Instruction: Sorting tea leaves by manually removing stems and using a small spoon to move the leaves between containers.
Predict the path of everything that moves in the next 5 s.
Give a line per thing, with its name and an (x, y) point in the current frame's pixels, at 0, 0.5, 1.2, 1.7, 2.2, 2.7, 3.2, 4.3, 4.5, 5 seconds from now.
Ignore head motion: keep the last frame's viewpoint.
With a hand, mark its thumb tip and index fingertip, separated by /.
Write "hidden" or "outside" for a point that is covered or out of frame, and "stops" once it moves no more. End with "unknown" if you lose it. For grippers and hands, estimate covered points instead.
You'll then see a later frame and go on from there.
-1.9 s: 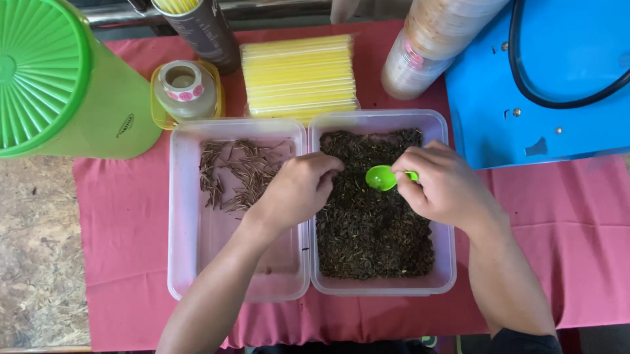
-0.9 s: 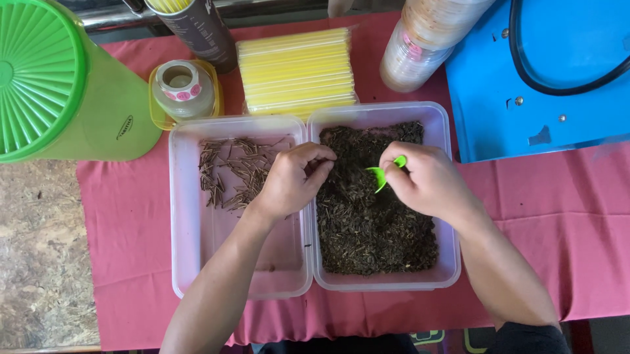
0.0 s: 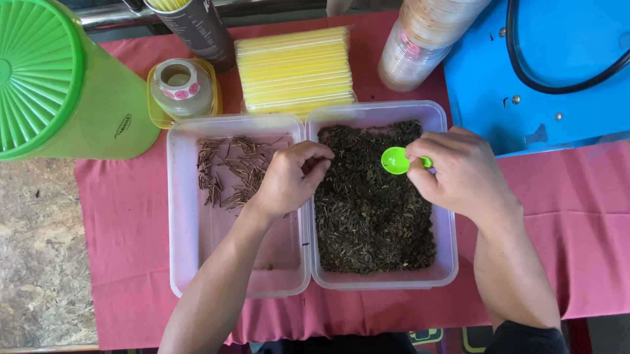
small green plastic spoon: (402, 160) (388, 172) (384, 167) (369, 166) (373, 167) (361, 181) (376, 160) (393, 167) (380, 173) (367, 189)
left hand: (325, 160)/(332, 155) (325, 160)/(333, 155) (325, 160)/(333, 155) (323, 158)/(333, 154) (324, 158)/(333, 153) (325, 159)/(334, 154) (336, 166)/(333, 160) (329, 164)/(331, 170) (330, 166)/(331, 168) (318, 161)/(322, 176)
right hand: (421, 154)/(421, 170) (398, 159)/(409, 178) (399, 155)/(391, 167) (388, 169)/(374, 174) (390, 167)/(377, 173) (375, 176)/(378, 190) (392, 151)/(381, 158) (409, 164)/(403, 167) (392, 168)/(392, 175) (376, 182)/(384, 200)

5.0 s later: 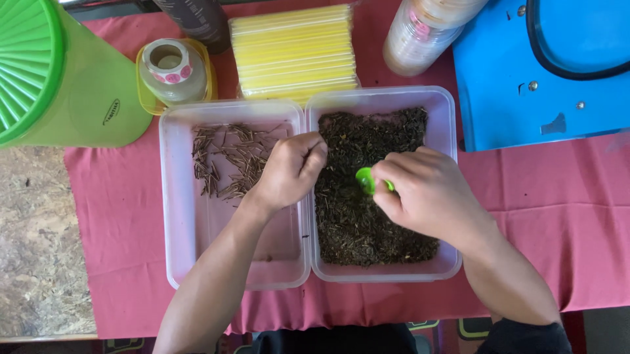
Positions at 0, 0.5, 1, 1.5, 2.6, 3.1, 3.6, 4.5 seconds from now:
small green plastic spoon: (370, 181) (364, 178) (360, 196) (345, 168) (372, 160) (357, 169) (372, 163) (377, 152)
left hand: (318, 150)/(322, 167) (326, 154)/(325, 159) (318, 140)/(316, 165) (322, 139)/(321, 157) (332, 152)/(333, 153) (330, 150)/(332, 150) (330, 150)/(332, 150) (341, 152)/(336, 160)
right hand: (380, 174)/(387, 193) (377, 184)/(377, 193) (372, 194)/(379, 210) (359, 176)/(354, 181) (387, 146)/(379, 155) (368, 168)/(371, 183) (387, 150)/(381, 165) (395, 141)/(388, 146)

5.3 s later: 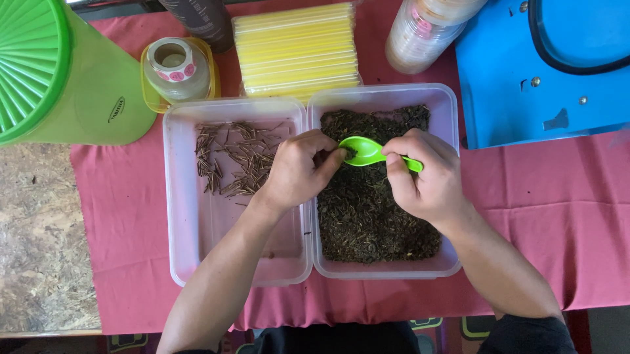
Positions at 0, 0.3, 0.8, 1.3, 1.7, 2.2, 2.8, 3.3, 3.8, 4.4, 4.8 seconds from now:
small green plastic spoon: (376, 153) (381, 148) (374, 148) (362, 165) (360, 171) (376, 160) (383, 154) (383, 154) (384, 146) (373, 154) (374, 160)
left hand: (342, 149)/(337, 153) (335, 146)/(334, 157) (329, 145)/(336, 143) (326, 141)/(331, 148) (331, 145)/(335, 148) (334, 144)/(337, 148) (341, 151)/(342, 156) (342, 152)/(342, 156) (322, 153)/(325, 154) (251, 154)/(257, 148) (288, 162)/(293, 159)
right hand: (392, 145)/(382, 155) (398, 145)/(391, 153) (388, 153)/(379, 160) (376, 170)/(371, 178) (371, 167)/(372, 178) (392, 144)/(382, 156) (400, 141)/(392, 150) (401, 141)/(391, 151) (403, 136)/(394, 144) (390, 144)/(382, 150) (391, 157)/(381, 162)

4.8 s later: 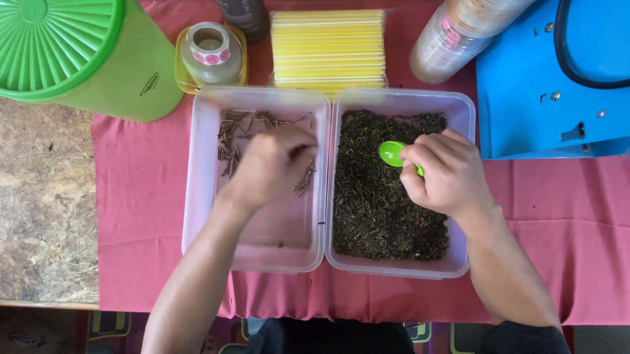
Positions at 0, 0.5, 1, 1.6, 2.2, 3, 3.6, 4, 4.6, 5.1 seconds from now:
small green plastic spoon: (398, 155) (411, 159) (438, 152) (423, 157) (435, 154) (421, 154) (415, 152) (410, 155) (419, 154) (415, 153)
left hand: (314, 151)/(319, 148) (367, 137)/(367, 140) (370, 146)/(370, 149) (369, 148)/(368, 152) (371, 148)/(371, 151) (370, 150)/(370, 155) (382, 158)/(372, 156) (373, 152)/(370, 158) (365, 144)/(375, 143) (364, 146)/(373, 145)
right hand: (414, 154)/(404, 159) (419, 144)/(422, 156) (454, 140)/(454, 155) (439, 143)/(443, 160) (453, 139)/(444, 147) (433, 138)/(433, 151) (435, 138)/(422, 143) (425, 146)/(415, 153) (437, 148)/(424, 154) (435, 146)/(420, 151)

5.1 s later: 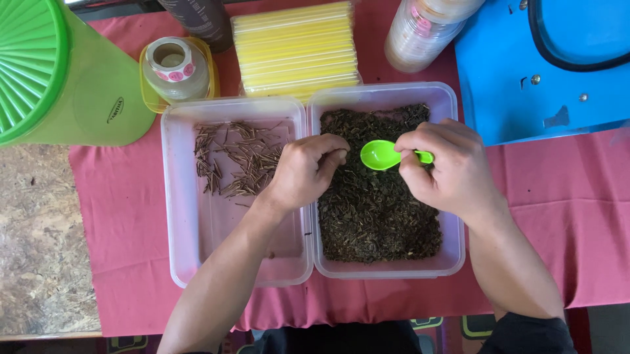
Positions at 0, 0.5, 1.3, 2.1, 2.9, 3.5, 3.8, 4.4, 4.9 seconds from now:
small green plastic spoon: (391, 155) (387, 162) (385, 162) (378, 164) (365, 140) (370, 145) (378, 141) (377, 145) (380, 168)
left hand: (341, 149)/(350, 147) (348, 164)/(350, 163) (346, 160)/(349, 156) (249, 172)/(252, 167) (332, 135)/(333, 132) (332, 139)/(335, 135) (340, 143)/(334, 142) (333, 145)/(338, 148) (256, 180)/(250, 165)
right hand: (411, 145)/(396, 153) (402, 152)/(395, 159) (398, 148)/(398, 161) (393, 152)/(388, 158) (379, 147)/(368, 141) (384, 140)/(371, 139) (394, 134)/(382, 133) (393, 139)/(383, 138) (402, 164)/(383, 162)

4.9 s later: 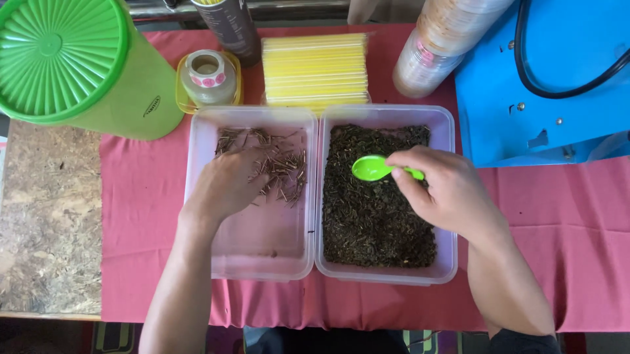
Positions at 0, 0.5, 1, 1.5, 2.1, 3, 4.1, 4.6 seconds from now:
small green plastic spoon: (383, 169) (363, 202) (383, 154) (373, 163) (374, 164) (374, 163) (380, 157) (377, 156)
left hand: (269, 177)/(265, 164) (340, 158)/(339, 159) (339, 159)/(341, 155) (343, 171)/(345, 165) (341, 172)/(343, 168) (346, 167)/(343, 166) stops
right hand: (402, 167)/(385, 164) (374, 202)/(373, 211) (397, 157)/(386, 154) (386, 155)/(380, 158) (388, 155)/(381, 159) (384, 152)/(378, 158) (395, 151)/(389, 156) (392, 159)/(384, 162)

